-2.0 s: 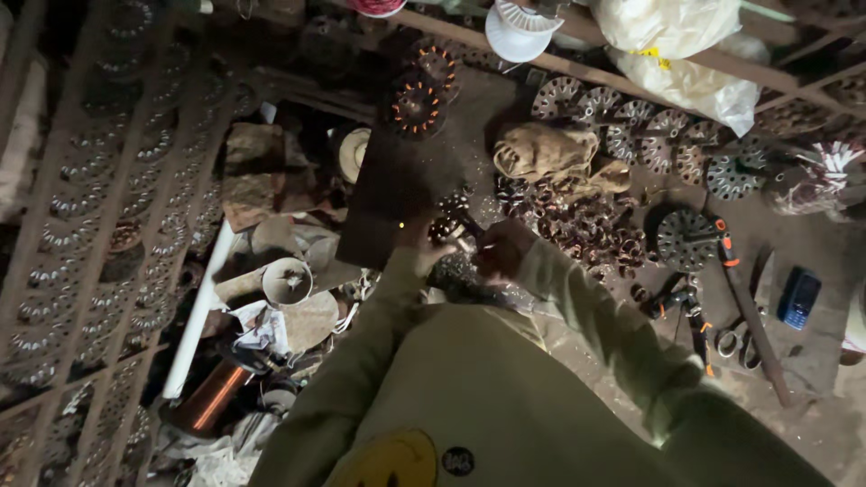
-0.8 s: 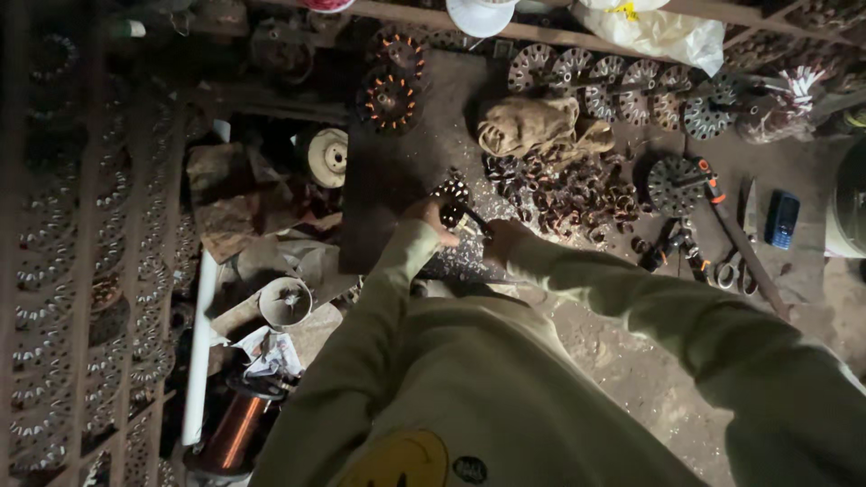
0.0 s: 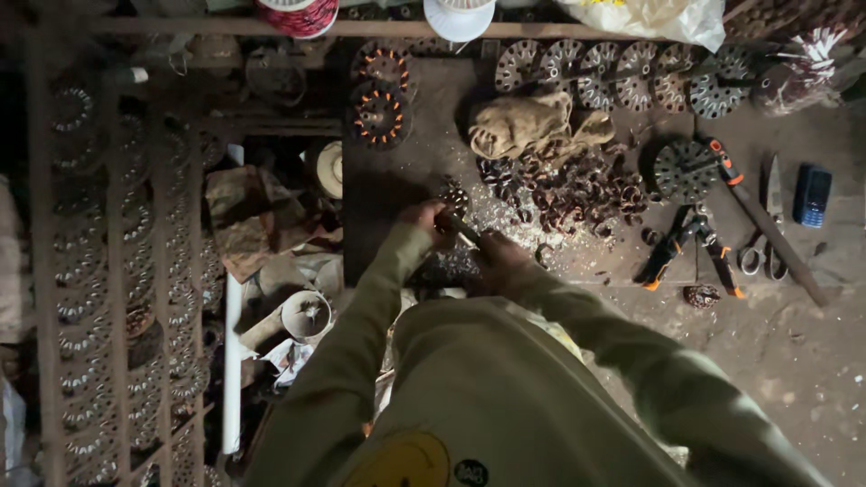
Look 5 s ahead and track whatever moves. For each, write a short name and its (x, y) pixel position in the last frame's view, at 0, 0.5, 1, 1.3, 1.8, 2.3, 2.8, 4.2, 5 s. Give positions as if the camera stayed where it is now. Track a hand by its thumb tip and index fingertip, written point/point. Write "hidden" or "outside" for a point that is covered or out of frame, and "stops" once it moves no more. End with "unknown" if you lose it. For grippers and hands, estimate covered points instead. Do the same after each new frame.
slotted metal stator with shaft and pale rim: (451, 208) (453, 209) (452, 212) (451, 210) (460, 194) (461, 190) (466, 188) (460, 188) (449, 202)
green-handled blade tool: (468, 233) (503, 238) (479, 221) (473, 233) (481, 215) (481, 203) (492, 199) (471, 214) (536, 224)
left hand: (453, 229)/(446, 211) (470, 231)/(454, 198) (467, 235)/(437, 192) (462, 239)/(450, 203) (471, 227)/(472, 197) (472, 228)/(453, 190) (470, 225)/(453, 189) (460, 227)/(459, 204) (446, 230)/(452, 197)
right hand: (479, 258)/(473, 237) (532, 232)/(520, 239) (481, 228)/(475, 231) (483, 260)/(480, 259) (494, 229)/(496, 233) (493, 227)/(484, 221) (516, 233)/(488, 199) (477, 239)/(472, 213) (535, 233)/(529, 242)

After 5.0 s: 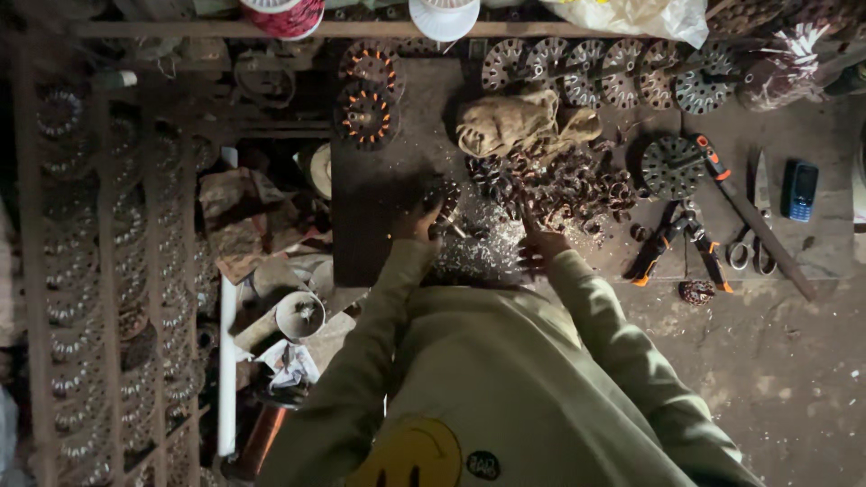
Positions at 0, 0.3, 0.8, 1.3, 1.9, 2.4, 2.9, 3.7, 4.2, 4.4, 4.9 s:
slotted metal stator with shaft and pale rim: (441, 203) (444, 207) (444, 205) (443, 206) (445, 205) (440, 210) (454, 209) (502, 247) (576, 294) (608, 321) (617, 328)
green-handled blade tool: (528, 223) (505, 190) hidden hidden hidden hidden (517, 195) (653, 298) (689, 333) outside (841, 433)
left hand: (438, 231)/(444, 197) (439, 229)/(439, 199) (437, 228)/(440, 196) (432, 232)/(436, 199) (430, 218)/(430, 191) (428, 249)/(415, 223) (441, 227)/(429, 215) (463, 226)/(467, 213) (561, 253)/(586, 253) (607, 277)/(632, 282) (608, 290)/(600, 279)
right hand: (527, 232)/(522, 242) (498, 198)/(511, 213) (466, 194)/(489, 201) (462, 203)/(473, 208) (469, 207)/(482, 213) (483, 210)/(496, 220) (515, 215)/(517, 226) (633, 308)/(664, 325) (697, 369)/(724, 369) (782, 415)/(809, 433) (817, 463)/(858, 460)

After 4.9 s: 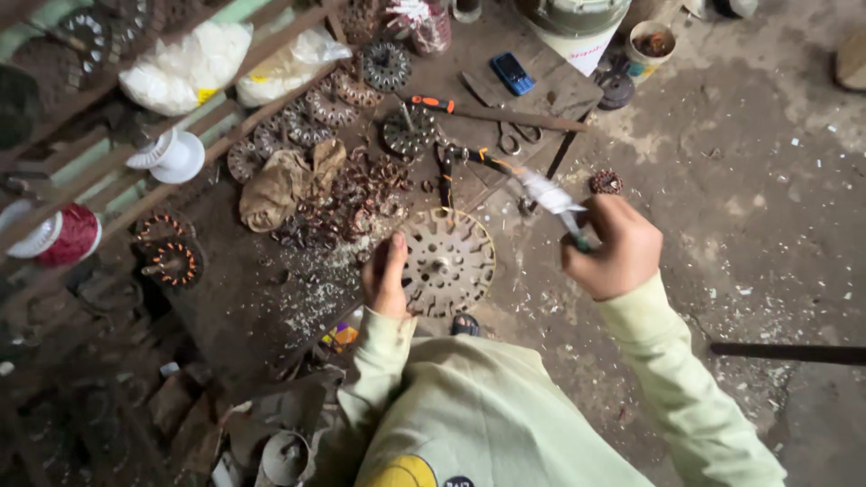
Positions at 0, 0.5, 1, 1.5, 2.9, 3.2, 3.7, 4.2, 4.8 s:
slotted metal stator with shaft and pale rim: (444, 262) (487, 300) (493, 281) (464, 241) (399, 156) (401, 159) (402, 149) (404, 138) (404, 138)
green-handled blade tool: (558, 203) (526, 223) (571, 228) (526, 200) (508, 181) (487, 163) (488, 150) (489, 134) (489, 134)
blue mobile phone: (511, 73) (511, 73) (511, 73) (511, 73) (511, 73) (511, 73) (511, 73) (515, 91) outside
left hand: (398, 242)/(408, 239) (453, 244)/(448, 275) (481, 259)/(479, 243) (450, 209)/(458, 209) (412, 167)/(402, 154) (414, 166)/(400, 153) (390, 144)/(413, 133) (373, 201)/(377, 195) (378, 180)/(387, 174)
right hand: (572, 236)/(580, 211) (521, 237)/(521, 227) (539, 250)/(533, 242) (546, 206)/(541, 186) (513, 192)/(521, 181) (486, 181)/(490, 150) (442, 123)/(437, 114) (507, 108)/(530, 81) outside

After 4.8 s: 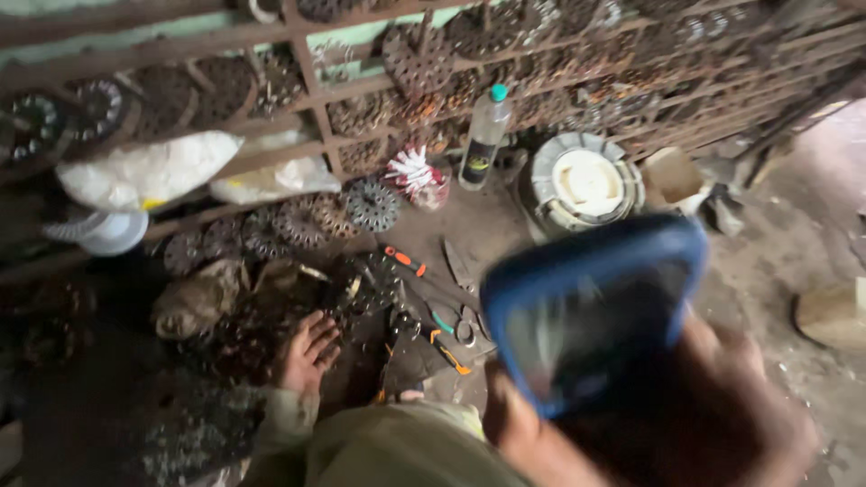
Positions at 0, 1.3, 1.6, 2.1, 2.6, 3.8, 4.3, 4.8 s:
blue mobile phone: (595, 311) outside outside outside outside outside outside (407, 454)
left hand: (300, 326)/(317, 316) outside outside outside outside outside outside outside/(288, 474)
right hand: (517, 382)/(687, 303) outside outside outside outside outside outside (421, 423)/(400, 430)

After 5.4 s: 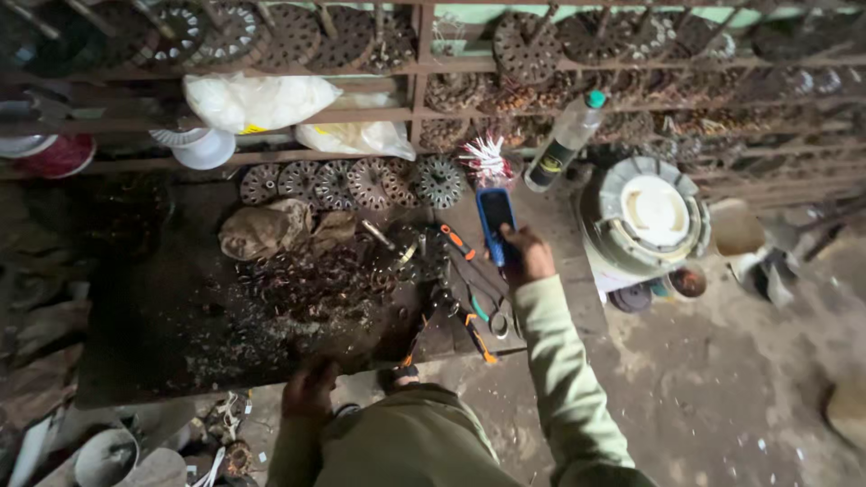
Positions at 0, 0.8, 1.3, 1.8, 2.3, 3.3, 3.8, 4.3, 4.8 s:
blue mobile phone: (498, 226) (465, 39) (461, 33) (459, 25) (464, 41) hidden hidden hidden hidden
brown cloth rag: (277, 230) (277, 230) (277, 230) (277, 230) (277, 230) (302, 237) (325, 216) (297, 175) (275, 182)
left hand: (334, 368)/(334, 358) (337, 391)/(332, 381) (347, 384)/(342, 374) (350, 377)/(343, 365) (307, 306)/(278, 290) (264, 208)/(274, 178) (317, 246)/(326, 214) (313, 196)/(312, 171) (262, 306)/(229, 285)
right hand: (505, 228)/(499, 230) (465, 21)/(481, 1) (465, 5)/outside (432, 36)/outside (474, 159)/(500, 136) (309, 294)/(358, 243) (350, 217)/(344, 200) (420, 375)/(420, 366) (379, 337)/(404, 318)

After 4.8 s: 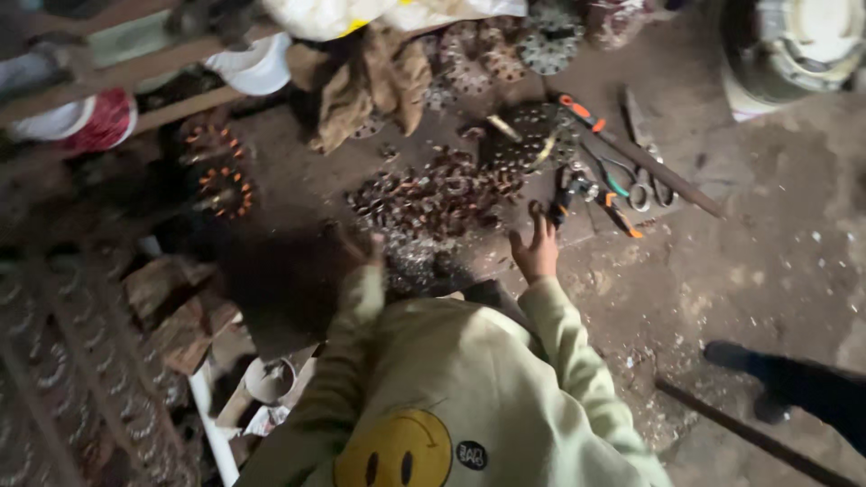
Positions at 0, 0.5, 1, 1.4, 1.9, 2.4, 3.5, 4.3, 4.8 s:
slotted metal stator with shaft and pale rim: (525, 142) (525, 142) (525, 142) (520, 137) (504, 191) (654, 79) (621, 81) stops
dark slotted metal stator with shaft: (553, 131) (553, 131) (553, 131) (552, 126) (579, 138) (709, 80) (700, 88) stops
pile of copper wire scraps: (433, 199) (433, 199) (433, 199) (433, 199) (433, 199) (433, 199) (448, 195) (444, 198) (452, 191)
left hand: (381, 228)/(336, 214) (365, 200)/(321, 183) (407, 167)/(397, 153) (493, 104)/(492, 106) (458, 168)/(461, 172) (637, 56)/(622, 55) (424, 210)/(383, 164) (434, 249)/(386, 195) (464, 218)/(441, 169)
right hand: (509, 231)/(532, 206) (480, 220)/(487, 198) (545, 239)/(552, 232) (561, 133)/(558, 126) (585, 109)/(583, 110) (706, 45)/(712, 50) (470, 204)/(486, 149) (462, 222)/(461, 148) (427, 197)/(442, 146)

